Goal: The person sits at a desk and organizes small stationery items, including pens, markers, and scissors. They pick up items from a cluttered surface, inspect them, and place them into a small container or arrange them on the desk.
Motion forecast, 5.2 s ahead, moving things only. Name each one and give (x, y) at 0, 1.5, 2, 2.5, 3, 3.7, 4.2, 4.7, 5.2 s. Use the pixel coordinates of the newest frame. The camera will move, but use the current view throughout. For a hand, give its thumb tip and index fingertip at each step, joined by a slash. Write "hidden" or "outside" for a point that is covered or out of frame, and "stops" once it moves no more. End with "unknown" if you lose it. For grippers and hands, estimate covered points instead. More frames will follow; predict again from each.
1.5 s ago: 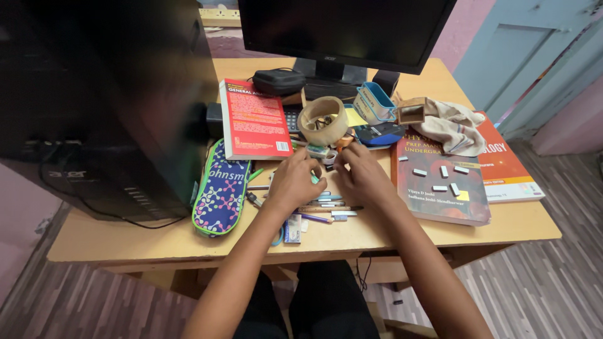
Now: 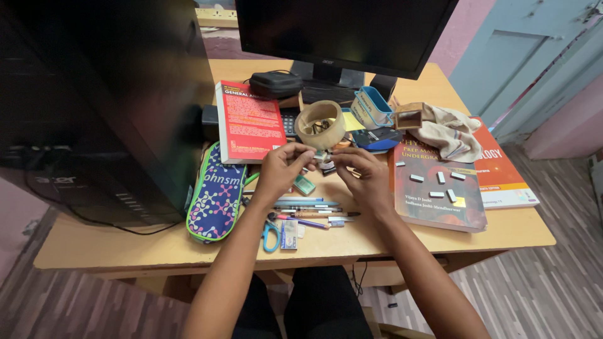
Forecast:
silver staple strip: (320, 156) (322, 161) (325, 165) (362, 165) (429, 192) (427, 196) (423, 195) (418, 194) (418, 194)
left hand: (310, 154)/(313, 152) (318, 162)/(322, 156) (320, 165)/(322, 160) (327, 167)/(324, 158) (384, 186)/(380, 173) (384, 189)/(383, 183) (330, 174)/(327, 168) (288, 175)/(287, 170) (326, 188)/(325, 180)
right hand: (337, 166)/(333, 158) (331, 172)/(328, 164) (335, 172)/(331, 164) (366, 170)/(366, 163) (426, 195)/(424, 187) (426, 196)/(422, 189) (397, 179)/(395, 171) (338, 184)/(331, 175) (367, 190)/(357, 181)

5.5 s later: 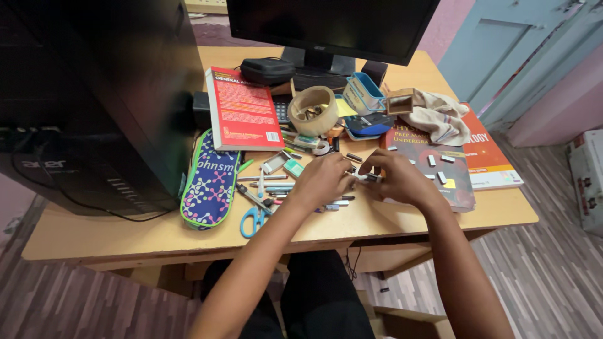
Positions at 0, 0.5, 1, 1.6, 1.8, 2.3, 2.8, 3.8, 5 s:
small white cardboard tray: (367, 178) (365, 170) hidden hidden hidden hidden hidden (375, 178) (340, 157)
silver staple strip: hidden (333, 147) (316, 138) (320, 142) (319, 145) (320, 148) (326, 148) (455, 169) (456, 170)
left hand: (353, 179)/(348, 172) (331, 151)/(328, 154) (315, 139)/(312, 142) (314, 144)/(318, 137) (314, 146)/(319, 139) (316, 148)/(319, 143) (321, 147)/(323, 143) (372, 174)/(372, 160) (337, 165)/(337, 147)
right hand: (362, 186)/(362, 176) (350, 173)/(351, 155) (319, 147)/(321, 141) (328, 149)/(328, 140) (328, 150)/(327, 139) (329, 153)/(328, 144) (334, 154)/(331, 143) (462, 173)/(466, 166) (348, 160)/(350, 150)

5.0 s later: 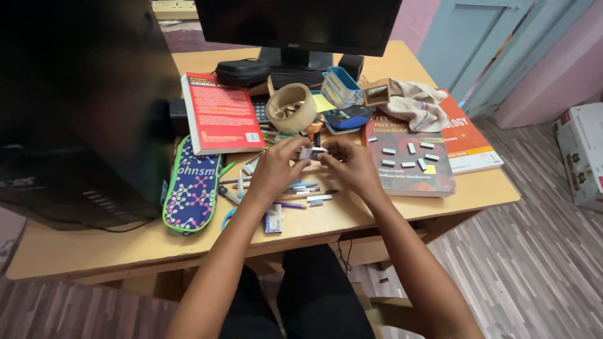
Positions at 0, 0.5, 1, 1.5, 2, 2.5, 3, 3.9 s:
small white cardboard tray: (314, 153) (307, 151) (310, 147) (333, 141) (339, 150) (345, 149) stops
left hand: (310, 162)/(308, 144) (298, 154)/(302, 146) (293, 145)/(296, 134) (295, 145)/(293, 133) (303, 177)/(309, 171) (305, 155)/(306, 150) (293, 144)/(298, 138) (291, 143)/(292, 133)
right hand: (322, 156)/(324, 146) (315, 166)/(318, 151) (326, 150)/(325, 140) (341, 144)/(341, 136) (348, 150)/(352, 143) (316, 177)/(318, 171) (316, 170)/(315, 164) (304, 149)/(302, 142)

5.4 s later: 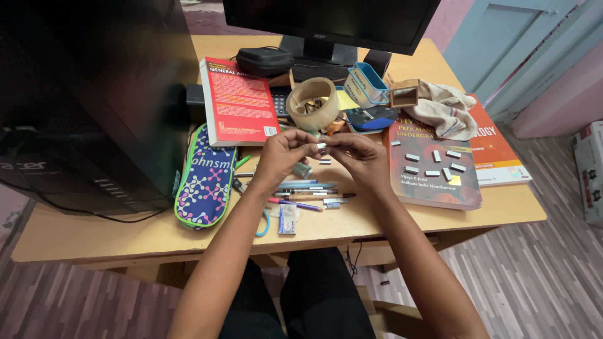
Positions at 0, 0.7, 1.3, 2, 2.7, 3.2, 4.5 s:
small white cardboard tray: (369, 152) (369, 152) (369, 152) (369, 152) (366, 154) (352, 152) (324, 144)
silver staple strip: (321, 146) (329, 151) (436, 162) (464, 181) stops
light blue pen: (301, 186) (301, 186) (301, 186) (301, 186) (301, 186) hidden (323, 186)
left hand: (315, 146)/(316, 142) (323, 152)/(327, 144) (376, 166)/(375, 157) (411, 178)/(407, 170) (349, 165)/(343, 150) (347, 148)/(342, 144) (319, 149)/(314, 136)
right hand: (331, 151)/(329, 141) (336, 159)/(339, 141) (442, 167)/(449, 162) (473, 189)/(474, 181) (377, 170)/(377, 155) (362, 163)/(358, 160) (332, 204)/(332, 186)

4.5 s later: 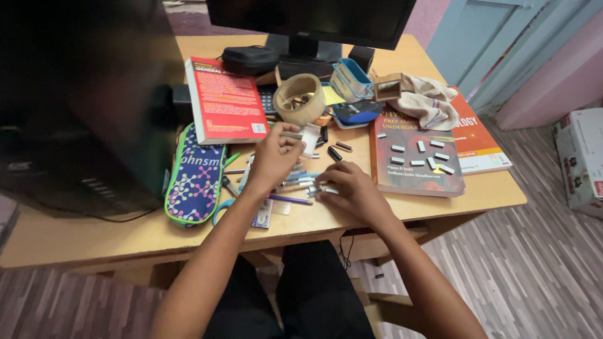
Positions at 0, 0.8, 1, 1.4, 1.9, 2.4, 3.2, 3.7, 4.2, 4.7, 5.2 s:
small white cardboard tray: (309, 139) (277, 133) (286, 135) (296, 141) (326, 160) (330, 192) (326, 175) (318, 165) stops
purple pen: (292, 200) (271, 191) (271, 187) (269, 181) (268, 174) stops
light blue pen: (300, 176) (263, 161) stops
tan pen with dark tip: (297, 187) (272, 165) stops
pink pen: hidden (259, 191) (254, 187) (246, 181) stops
left hand: (303, 144)/(298, 132) (273, 137)/(264, 126) (280, 139)/(271, 126) (291, 143)/(281, 128) (318, 157)/(318, 151) (330, 186)/(327, 177) (319, 176)/(315, 169) (314, 170)/(308, 156) (310, 171)/(308, 158) (312, 170)/(309, 158) (317, 175)/(310, 156)
right hand: (317, 198)/(317, 180) (286, 208)/(280, 199) (276, 196)/(266, 183) (328, 195)/(327, 177) (352, 176)/(352, 164) (344, 197)/(340, 184) (340, 176)/(337, 172) (336, 168)/(331, 159) (333, 168)/(329, 157) (336, 168)/(332, 157) (333, 173)/(329, 153)

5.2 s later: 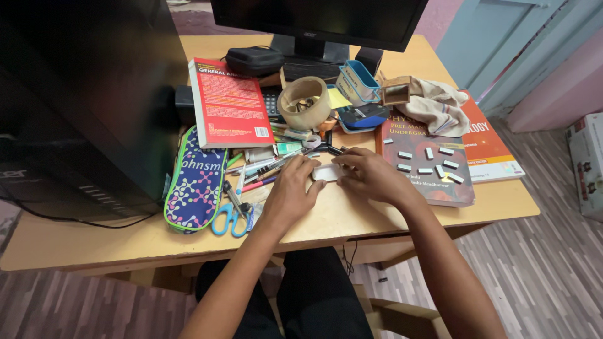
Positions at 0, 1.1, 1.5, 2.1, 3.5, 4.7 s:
silver staple strip: (404, 168) (404, 168) (404, 168) hidden (359, 190) (320, 173)
left hand: (323, 184)/(317, 164) (331, 186)/(323, 158) (392, 185)/(388, 166) (425, 176)/(422, 167) (355, 188)/(354, 181) (314, 185)/(310, 172)
right hand: (341, 182)/(336, 161) (365, 180)/(359, 159) (423, 178)/(422, 158) (442, 177)/(436, 159) (366, 204)/(364, 188) (326, 183)/(316, 170)

